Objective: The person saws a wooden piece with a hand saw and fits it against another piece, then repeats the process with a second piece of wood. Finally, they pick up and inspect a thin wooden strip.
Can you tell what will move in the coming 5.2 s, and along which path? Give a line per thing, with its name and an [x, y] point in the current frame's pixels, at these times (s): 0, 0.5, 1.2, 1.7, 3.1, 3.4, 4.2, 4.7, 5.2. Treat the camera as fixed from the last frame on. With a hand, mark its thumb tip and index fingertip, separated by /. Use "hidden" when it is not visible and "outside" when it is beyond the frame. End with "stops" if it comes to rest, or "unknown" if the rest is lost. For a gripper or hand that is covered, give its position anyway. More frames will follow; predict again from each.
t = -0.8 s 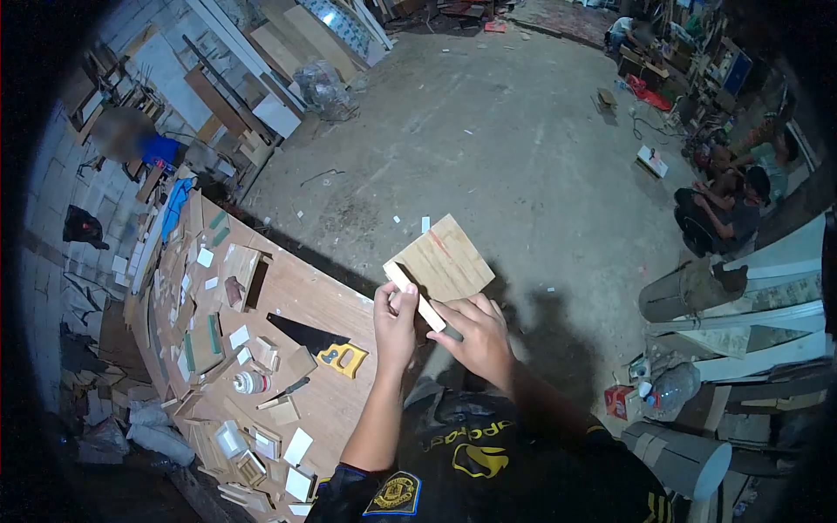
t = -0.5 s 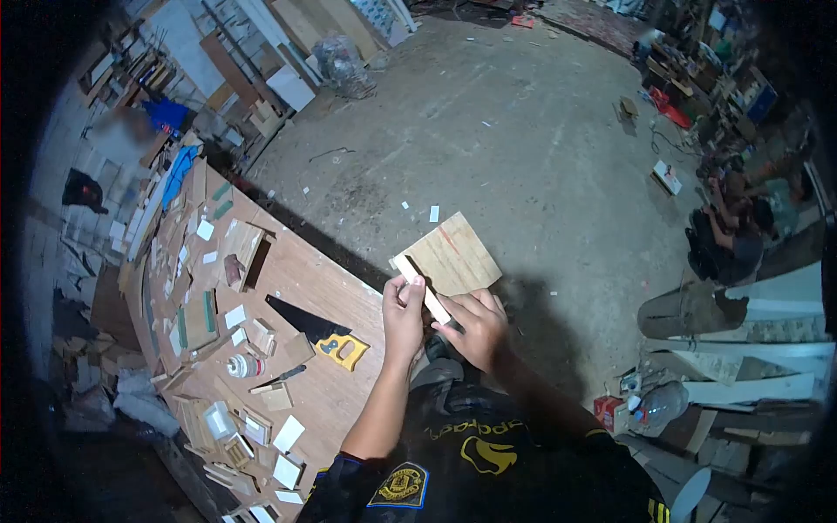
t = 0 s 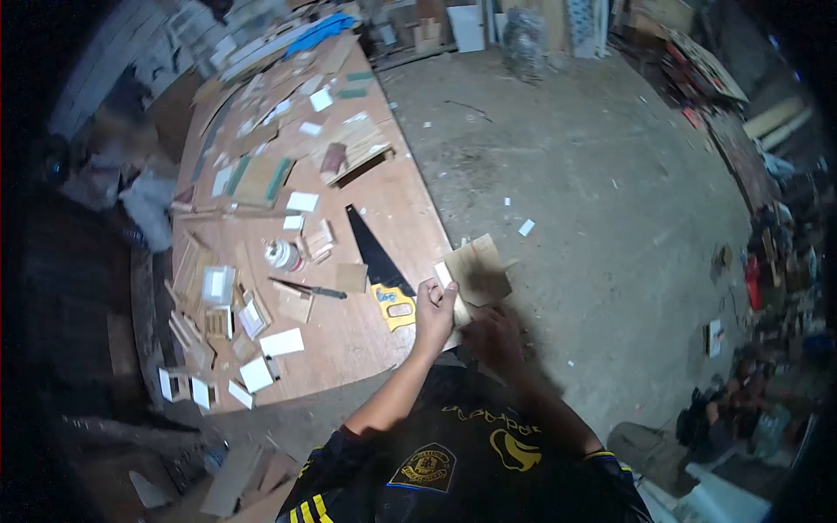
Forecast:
square plywood panel with a wooden edge block: [473, 276] [350, 333] [341, 328] stops
left hand: [452, 286]/[444, 281] [331, 345]/[340, 340] [527, 259]/[527, 258] [636, 246]/[634, 250] [549, 60]/[547, 63] [521, 57]/[522, 60] [388, 43]/[388, 46] [335, 46]/[333, 50] [299, 47]/[298, 52]
right hand: [460, 331]/[465, 306] [476, 333]/[476, 319] [565, 301]/[561, 300] [670, 258]/[667, 259] [567, 56]/[564, 56] [529, 40]/[525, 40] [407, 27]/[405, 30] [324, 42]/[324, 45] [283, 73]/[281, 76]

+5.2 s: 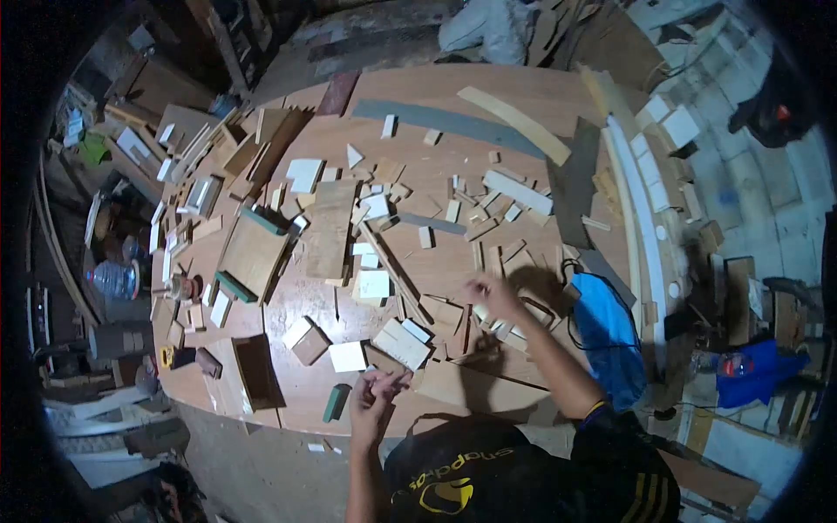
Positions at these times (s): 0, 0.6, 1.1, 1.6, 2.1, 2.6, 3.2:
thin white wooden strip: [518, 191] [509, 186] [524, 198] [511, 357] [428, 436] outside outside
left hand: [387, 386]/[385, 376] [394, 345]/[383, 323] [405, 366]/[398, 359] [459, 410]/[458, 410] [398, 468]/[405, 466] outside outside
right hand: [469, 291]/[464, 286] [530, 208]/[527, 184] [535, 231]/[546, 214] [509, 400]/[518, 373] [451, 477]/[448, 446] outside outside

